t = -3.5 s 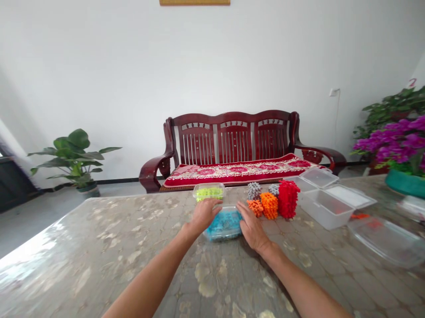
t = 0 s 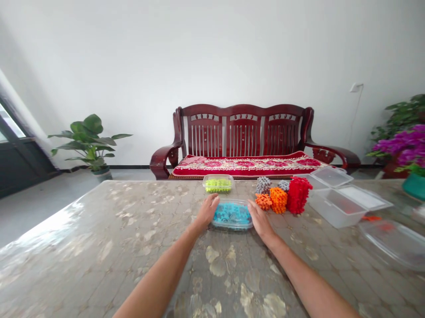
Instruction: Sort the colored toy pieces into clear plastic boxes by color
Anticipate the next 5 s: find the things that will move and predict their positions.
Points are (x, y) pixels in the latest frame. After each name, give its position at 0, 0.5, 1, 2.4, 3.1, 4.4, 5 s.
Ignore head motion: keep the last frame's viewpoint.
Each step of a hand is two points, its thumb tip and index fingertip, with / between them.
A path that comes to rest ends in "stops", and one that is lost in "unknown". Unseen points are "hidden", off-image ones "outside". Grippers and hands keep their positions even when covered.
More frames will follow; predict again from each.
clear plastic box of blue pieces: (232, 216) (232, 217) (222, 178) (223, 175) (219, 175) stops
clear plastic lid: (232, 212) (232, 213) (222, 173) (223, 170) (219, 171) stops
left hand: (218, 199)/(219, 195) (222, 235)/(231, 203) (214, 191)/(220, 171) (213, 189)/(221, 168) (208, 193)/(210, 194) (211, 211)/(213, 213) (211, 211)/(214, 213)
right hand: (249, 204)/(245, 200) (250, 204)/(243, 200) (252, 202)/(247, 200) (247, 209)/(245, 201) (248, 209)/(244, 202) (327, 215)/(323, 203) (380, 244)/(373, 244)

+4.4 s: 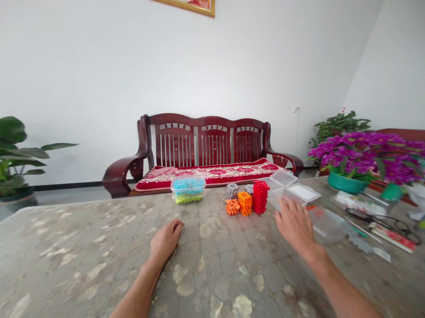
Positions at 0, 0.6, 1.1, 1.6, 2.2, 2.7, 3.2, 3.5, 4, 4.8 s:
clear plastic box: (327, 225) (323, 223) (215, 235) (193, 227) (189, 223) (185, 228) (188, 231) (184, 230) (181, 237) (196, 237)
clear plastic lid: (328, 220) (324, 217) (214, 229) (192, 221) (188, 217) (185, 221) (206, 205) (206, 208) (196, 211) (162, 219)
left hand: (179, 225)/(182, 228) (180, 225)/(183, 227) (180, 219)/(186, 217) (177, 220)/(178, 212) (179, 225)/(174, 204) (179, 220)/(175, 205) (180, 228)/(174, 204) (172, 237)/(170, 208) (168, 236)/(175, 219) (185, 230)/(189, 219)
right hand: (279, 211)/(277, 201) (315, 228)/(311, 229) (239, 246)/(226, 248) (201, 244)/(198, 234) (203, 224)/(199, 228) (203, 222)/(197, 225) (221, 201)/(215, 208) (218, 211)/(214, 212) (213, 219)/(208, 215) (222, 216)/(214, 211)

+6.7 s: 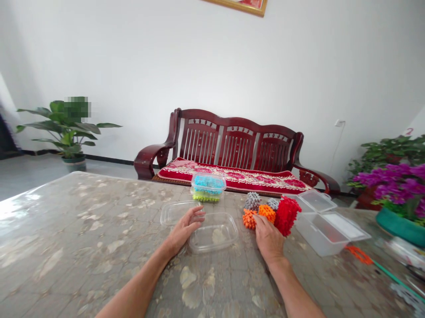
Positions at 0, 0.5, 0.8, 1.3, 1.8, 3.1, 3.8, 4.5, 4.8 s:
orange toy piece: hidden (250, 214) (250, 214) (231, 225) stops
orange toy piece: hidden hidden hidden (250, 217) (248, 218) (206, 233) stops
left hand: (201, 224)/(203, 208) (201, 224)/(204, 211) (201, 225)/(204, 211) (199, 221)/(202, 209) (188, 247)/(203, 215) (207, 252)/(209, 213) (207, 240)/(205, 210) (207, 244)/(206, 211) (206, 249)/(205, 209)
right hand: (259, 224)/(253, 216) (259, 223)/(253, 216) (261, 221)/(254, 212) (243, 229)/(235, 224) (251, 225)/(245, 216) (225, 228)/(223, 213) (249, 226)/(245, 215) (250, 231)/(246, 221) (252, 240)/(245, 223)

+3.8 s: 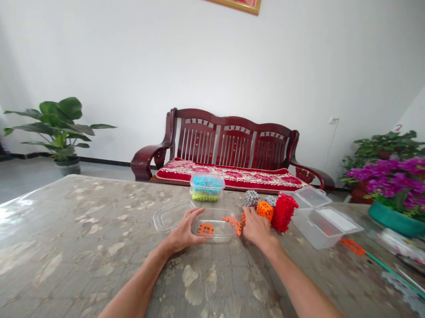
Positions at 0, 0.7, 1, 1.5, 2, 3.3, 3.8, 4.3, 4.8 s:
orange toy piece: hidden hidden (245, 229) (242, 215) (222, 237) stops
orange toy piece: hidden hidden hidden hidden hidden (245, 220) (225, 232) stops
orange toy piece: hidden hidden hidden hidden hidden hidden hidden (246, 227) (240, 210)
left hand: (207, 239)/(205, 209) (208, 242)/(206, 210) (207, 247)/(205, 208) (207, 248)/(203, 207) (209, 247)/(207, 209) (211, 244)/(207, 209) stops
right hand: (249, 224)/(244, 212) (250, 228)/(245, 219) (252, 236)/(244, 221) (242, 226)/(239, 208) (238, 226)/(232, 212) (248, 224)/(242, 214) (235, 231)/(224, 220) (253, 234)/(245, 221) (241, 219)/(237, 205)

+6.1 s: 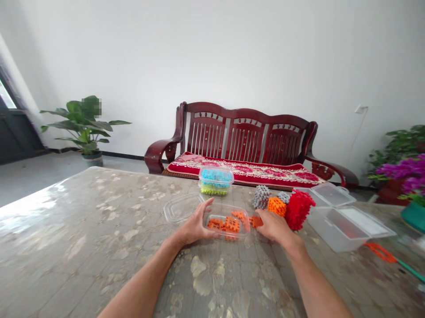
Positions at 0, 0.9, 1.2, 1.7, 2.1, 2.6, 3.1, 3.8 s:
orange toy piece: (256, 222) (258, 256) (258, 228) (250, 209) (231, 224) stops
right hand: (262, 224)/(256, 215) (260, 261)/(251, 241) (258, 236)/(257, 219) (248, 215)/(249, 197) (237, 210)/(232, 199) (278, 219)/(288, 210) (275, 220)/(284, 212) (270, 218)/(282, 216)

